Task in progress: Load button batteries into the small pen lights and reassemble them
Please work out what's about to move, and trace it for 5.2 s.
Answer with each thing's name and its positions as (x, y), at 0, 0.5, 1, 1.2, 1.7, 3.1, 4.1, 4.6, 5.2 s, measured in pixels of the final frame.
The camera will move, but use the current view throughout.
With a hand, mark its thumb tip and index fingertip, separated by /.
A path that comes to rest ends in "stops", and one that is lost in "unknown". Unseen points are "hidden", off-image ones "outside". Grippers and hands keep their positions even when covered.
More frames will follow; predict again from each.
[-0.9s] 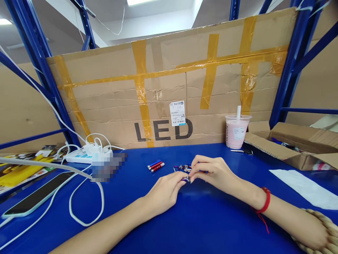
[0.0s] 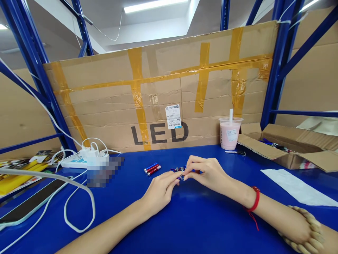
purple pen light barrel: (180, 178) (179, 176) (178, 176) (177, 176) (171, 168) (158, 169) (157, 168) (162, 172) (163, 172)
left hand: (177, 179)/(186, 176) (178, 177)/(185, 173) (179, 177)/(183, 179) (179, 178)/(180, 180) (170, 164)/(172, 170) (171, 170)/(164, 172) (172, 165)/(161, 172) (178, 169)/(166, 175) (177, 169)/(167, 177)
right hand: (184, 173)/(185, 176) (183, 173)/(184, 173) (184, 173)/(184, 174) (183, 175)/(184, 174) (190, 161)/(190, 159) (177, 184)/(171, 175) (183, 182)/(184, 181) (177, 180)/(178, 179) (177, 182)/(178, 184)

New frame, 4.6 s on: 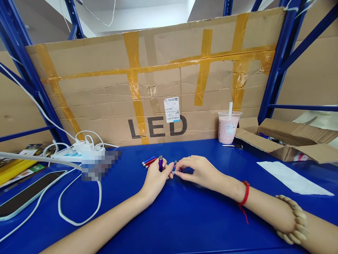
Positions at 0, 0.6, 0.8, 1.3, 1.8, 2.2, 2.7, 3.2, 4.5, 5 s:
purple pen light barrel: (161, 164) (162, 164) (163, 165) (164, 166) (171, 162) (175, 164) (175, 162) (172, 169) (172, 172) (173, 174)
purple pen light top section: hidden hidden (185, 174) (183, 173) (180, 155) (178, 157) (178, 156) (187, 166) (187, 170) (188, 173)
left hand: (177, 161)/(165, 167) (177, 161)/(166, 169) (177, 162)/(166, 170) (177, 162)/(168, 171) (174, 157)/(175, 169) (180, 165)/(181, 173) (178, 162)/(178, 172) (182, 168)/(182, 168) (182, 174)/(181, 167) (180, 178)/(181, 174)
right hand: (176, 172)/(177, 172) (176, 174)/(177, 176) (177, 175)/(180, 178) (177, 173)/(178, 179) (184, 158)/(178, 158) (183, 158)/(175, 157) (181, 157)/(175, 159) (177, 166)/(171, 156) (177, 170)/(170, 170) (178, 174)/(170, 177)

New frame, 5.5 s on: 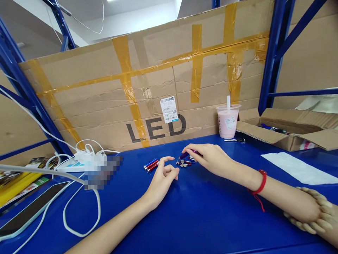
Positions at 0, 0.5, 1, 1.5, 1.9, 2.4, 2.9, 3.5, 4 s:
purple pen light barrel: (184, 156) (196, 156) (207, 155) (219, 155) stops
purple pen light top section: (195, 152) (199, 150) (201, 149) (204, 147) stops
red pen light barrel: (153, 167) (157, 166) (160, 165) (167, 160) (171, 167) (172, 169) (173, 164) (173, 165) (174, 167)
silver button battery: hidden hidden hidden hidden hidden (185, 165) (176, 161) (177, 163) (177, 165)
left hand: (179, 167)/(176, 160) (164, 163)/(167, 159) (162, 165)/(163, 165) (168, 161)/(168, 163) (176, 164)/(174, 171) (177, 165)/(174, 173) (176, 165)/(175, 169) (176, 166)/(176, 171) (177, 168)/(176, 171)
right hand: (189, 150)/(184, 153) (205, 154)/(199, 151) (192, 156)/(186, 154) (186, 169)/(182, 166) (187, 169)/(184, 167) (188, 167)/(188, 168) (182, 162)/(176, 161) (181, 163)/(178, 162) (180, 166)/(178, 166)

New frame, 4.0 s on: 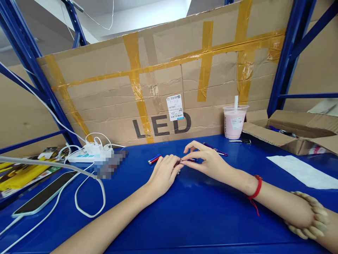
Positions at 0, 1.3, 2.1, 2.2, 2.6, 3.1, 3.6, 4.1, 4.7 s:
left hand: (181, 164)/(180, 167) (182, 164)/(186, 167) (183, 165)/(184, 168) (183, 165)/(184, 169) (183, 165)/(183, 169) (182, 165)/(183, 168) (175, 159)/(181, 161) (177, 160)/(181, 160) (178, 160)/(183, 161)
right hand: (185, 162)/(182, 162) (189, 168)/(186, 167) (184, 160)/(185, 161) (185, 160)/(184, 161) (186, 160)/(184, 162) (184, 164)/(184, 163) (185, 165)/(182, 153) (186, 176)/(178, 167) (187, 177)/(180, 173)

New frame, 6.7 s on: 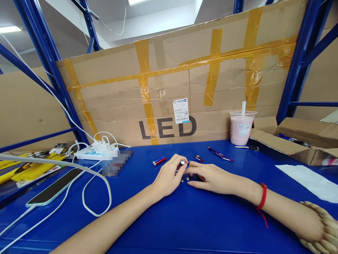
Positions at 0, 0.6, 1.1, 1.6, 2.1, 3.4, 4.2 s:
red pen light barrel: (181, 164) (181, 165) (175, 158) (170, 156) (163, 150) (181, 169) (176, 160)
left hand: (185, 163)/(188, 165) (185, 163)/(188, 165) (182, 158)/(183, 160) (172, 147)/(173, 152) (164, 141)/(167, 147) (190, 170)/(189, 171) (182, 160)/(182, 165)
right hand: (190, 183)/(181, 177) (191, 180)/(187, 179) (191, 179)/(191, 178) (193, 179)/(191, 179) (190, 180)/(191, 181) (191, 168)/(187, 167) (191, 170)/(183, 158)

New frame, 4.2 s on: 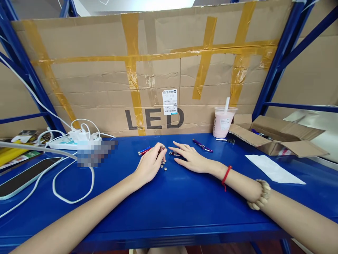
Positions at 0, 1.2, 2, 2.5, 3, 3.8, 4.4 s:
red pen light barrel: (161, 150) (166, 152) (165, 153) (167, 156) (166, 155) (168, 154) (170, 158)
left hand: (166, 149)/(166, 155) (170, 153)/(169, 158) (170, 153)/(169, 158) (173, 157)/(172, 160) (171, 155)/(171, 159) (171, 155)/(174, 159) (172, 159)/(174, 163)
right hand: (175, 159)/(169, 148) (173, 160)/(168, 152) (174, 159)/(169, 159) (171, 161)/(171, 158) (175, 149)/(174, 149) (173, 153)/(173, 154) (174, 162)/(174, 161)

